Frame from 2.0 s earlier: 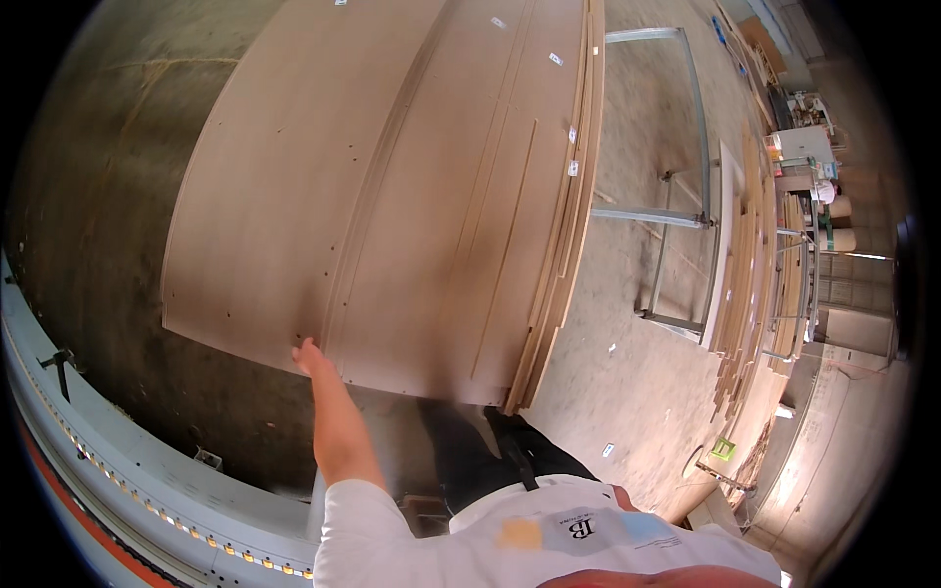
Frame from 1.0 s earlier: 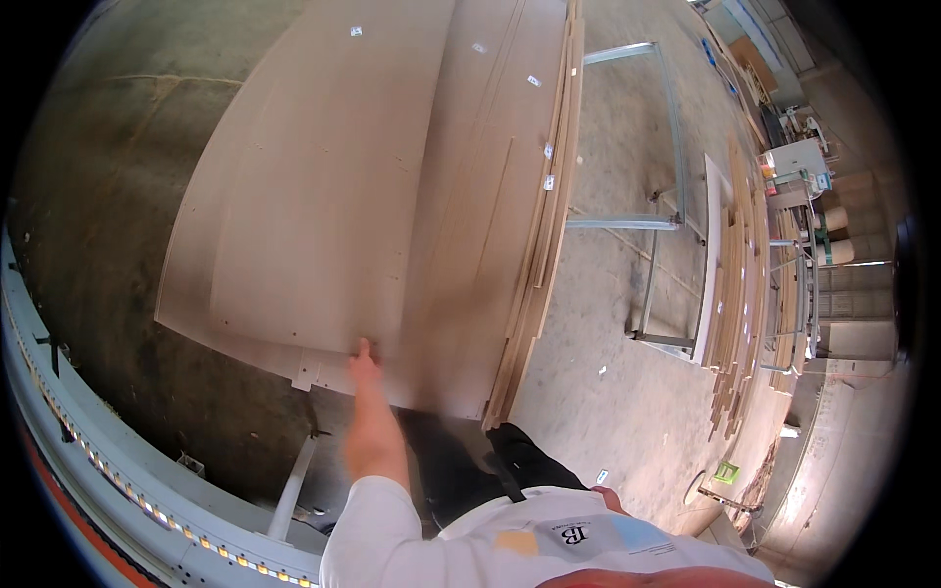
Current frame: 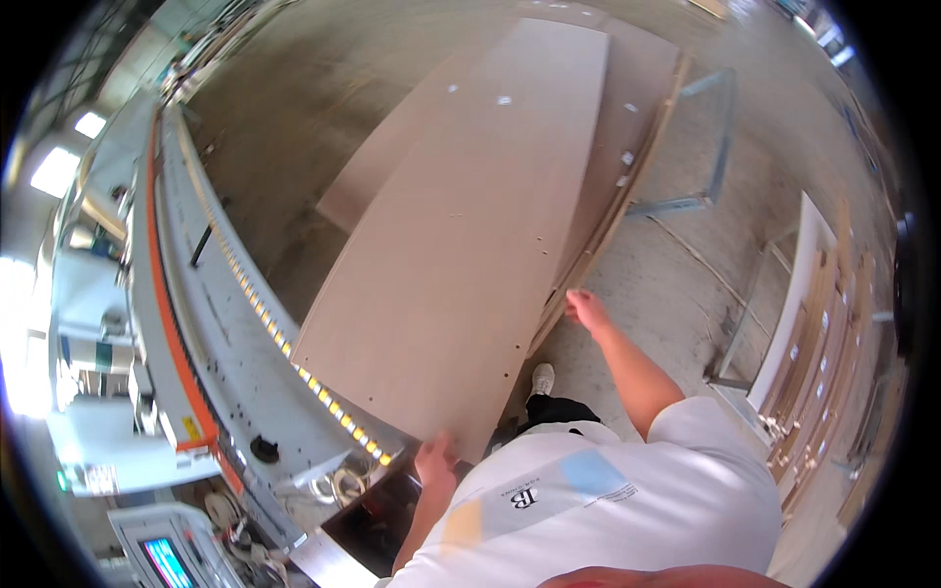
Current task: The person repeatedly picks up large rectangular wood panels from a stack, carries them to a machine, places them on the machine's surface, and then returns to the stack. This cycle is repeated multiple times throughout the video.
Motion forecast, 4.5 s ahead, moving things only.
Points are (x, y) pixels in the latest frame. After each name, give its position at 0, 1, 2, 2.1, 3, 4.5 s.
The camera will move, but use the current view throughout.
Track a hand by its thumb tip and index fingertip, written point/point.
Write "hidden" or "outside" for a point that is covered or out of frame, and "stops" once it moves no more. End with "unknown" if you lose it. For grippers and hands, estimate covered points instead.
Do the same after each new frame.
large brown wood panel: (468, 206) (331, 445) (380, 340) (377, 347) (353, 390) (315, 372)
left hand: (443, 434)/(444, 437) (334, 556)/(344, 556) (385, 509)/(359, 515) (384, 508)/(359, 514) (353, 516)/(333, 514) (285, 474)/(274, 475)
right hand: (571, 294)/(568, 304) (455, 439)/(460, 443) (556, 250)/(556, 262) (558, 246)/(555, 258) (582, 296)/(564, 310) (473, 255)/(478, 269)

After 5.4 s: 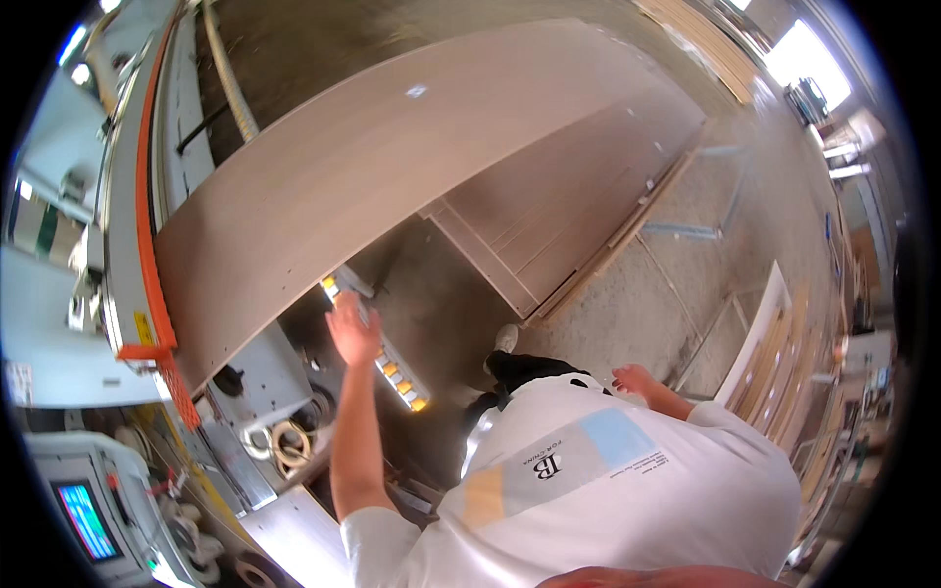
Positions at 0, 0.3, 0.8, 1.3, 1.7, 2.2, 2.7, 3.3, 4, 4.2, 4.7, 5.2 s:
large brown wood panel: (479, 119) (479, 119) (479, 119) (479, 119) (479, 119) (479, 119) (479, 119) (476, 119) (485, 92) (488, 82) (524, 79) (559, 131)
left hand: (369, 315)/(353, 297) (407, 336)/(401, 326) (401, 339)/(396, 345) (394, 349)/(389, 352) (391, 280)/(388, 280) (381, 213)/(381, 219) (363, 171)/(364, 177) (366, 143)/(361, 138) (348, 120)/(342, 115) (341, 112)/(333, 105) (391, 130)/(385, 121) (458, 195)/(450, 196)
right hand: (614, 378)/(611, 382) (577, 368)/(578, 372) (559, 344)/(559, 346) (565, 328)/(562, 335) (546, 320)/(546, 325) (515, 255)/(512, 263) (500, 312)/(500, 317) (469, 281)/(471, 290) (425, 171)/(433, 179) (401, 159)/(414, 175) (428, 109)/(418, 129) (474, 178)/(480, 199)

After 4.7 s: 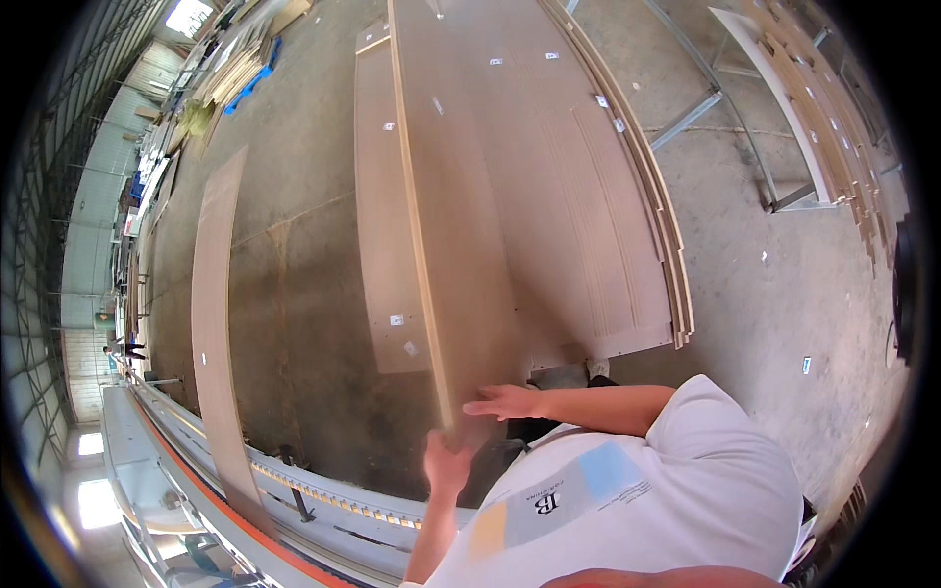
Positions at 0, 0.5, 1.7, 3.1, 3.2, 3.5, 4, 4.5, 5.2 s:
large brown wood panel: (448, 220) (530, 205) (563, 248) (625, 456) (624, 454) (621, 404) (614, 392) (616, 397) (615, 429)
left hand: (468, 443)/(450, 440) (586, 424)/(572, 418) (607, 455)/(606, 454) (678, 584)/outside (686, 576)/outside (704, 551)/(688, 565) (700, 547)/(688, 566) (696, 549)/(680, 568) (671, 582)/outside
right hand: (468, 406)/(472, 403) (573, 391)/(589, 385) (659, 265)/(658, 277) (724, 407)/(719, 403) (725, 402)/(720, 398) (708, 301)/(705, 293) (672, 252)/(669, 266) (700, 247)/(691, 264) (735, 306)/(723, 322)

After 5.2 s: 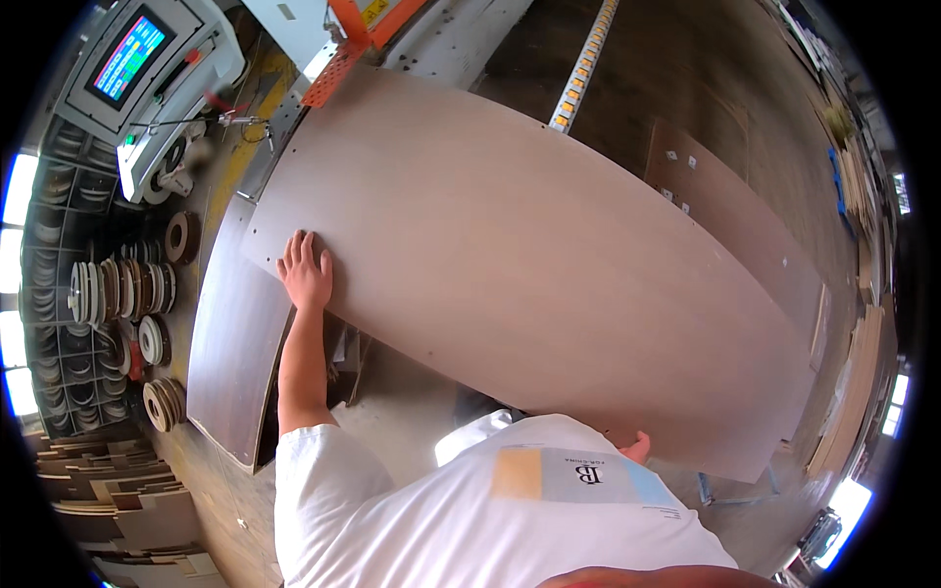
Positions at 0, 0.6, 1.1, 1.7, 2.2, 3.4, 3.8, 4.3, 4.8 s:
large brown wood panel: (544, 272) (519, 235) (524, 189) (596, 177) (656, 62) stops
left hand: (324, 255)/(309, 236) (320, 237)/(307, 219) (348, 181)/(334, 167) (381, 122)/(376, 113) (547, 231)/(559, 215) (523, 237)/(519, 233) (560, 240)/(561, 228) (627, 193)/(618, 190) (642, 193)/(636, 194)
right hand: (642, 430)/(625, 415) (651, 403)/(635, 396) (673, 365)/(659, 363) (620, 363)/(616, 360) (562, 449)/(555, 452) (610, 387)/(602, 387) (578, 407)/(572, 406) (556, 422)/(549, 420) (569, 397)/(566, 400)

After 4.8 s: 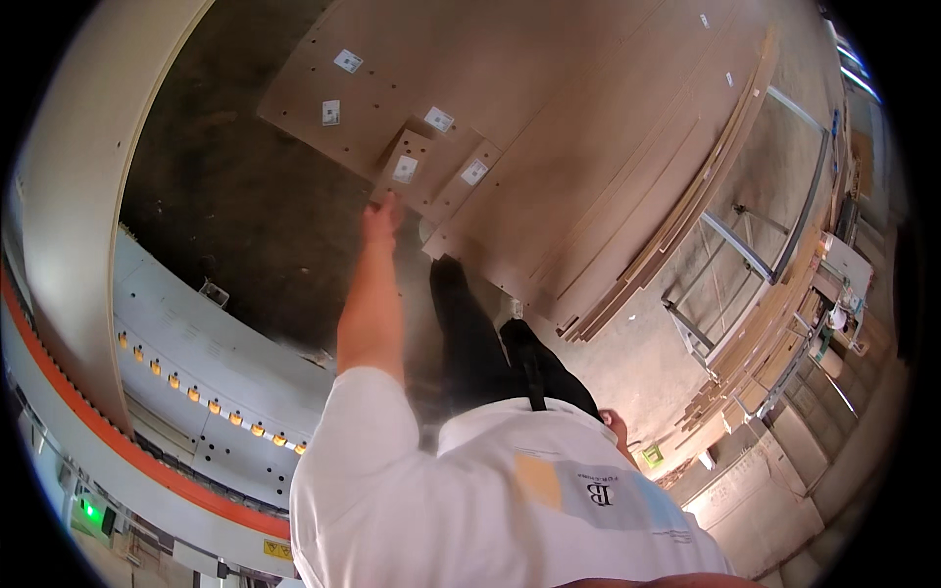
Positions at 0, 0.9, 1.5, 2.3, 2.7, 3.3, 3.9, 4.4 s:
small narrow drilled wood piece: (403, 168) (595, 462) (492, 540) (369, 542) (372, 555) (342, 544) hidden hidden
left hand: (391, 192)/(389, 195) (583, 448)/(577, 459) (489, 525)/(483, 508) (386, 527)/(382, 519) (391, 524)/(379, 533) (344, 513)/(333, 527) (347, 483)/(330, 491) (460, 391)/(453, 378)
right hand: (596, 418)/(596, 413) (561, 423)/(553, 404) (498, 501)/(478, 490) (476, 408)/(473, 389) (500, 385)/(494, 363) (517, 386)/(515, 367) (567, 363)/(566, 349) (579, 329)/(576, 323)

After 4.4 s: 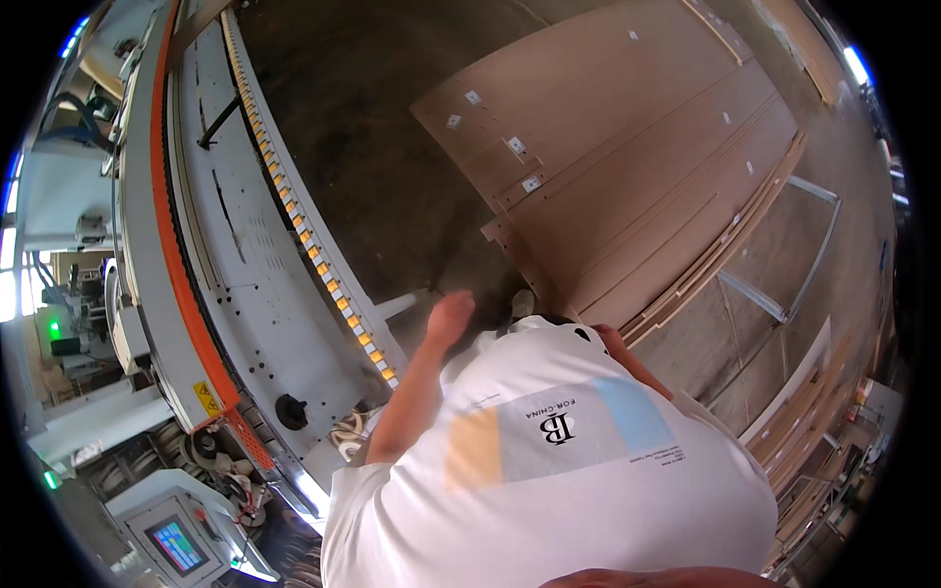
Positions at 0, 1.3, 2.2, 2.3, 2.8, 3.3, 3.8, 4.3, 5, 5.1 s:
small rectangular wood board: (451, 125) (455, 119) (441, 180) (428, 187) (342, 366) (306, 455) (281, 440) (257, 404) hidden hidden
left hand: (470, 304)/(469, 296) (446, 128)/(442, 138) (455, 222)/(451, 213) (455, 238)/(450, 230) (368, 382)/(368, 374) (328, 459)/(328, 448) (300, 435)/(301, 423) (273, 375)/(279, 366) (471, 234)/(473, 233) (472, 222)/(475, 222)
right hand: (588, 330)/(587, 329) (576, 424)/(567, 421) (484, 149)/(483, 117) (445, 152)/(440, 113) (526, 265)/(532, 244) (528, 310)/(528, 297) (540, 317)/(543, 304) (566, 310)/(567, 305) (598, 360)/(593, 362) (595, 364)/(590, 367)

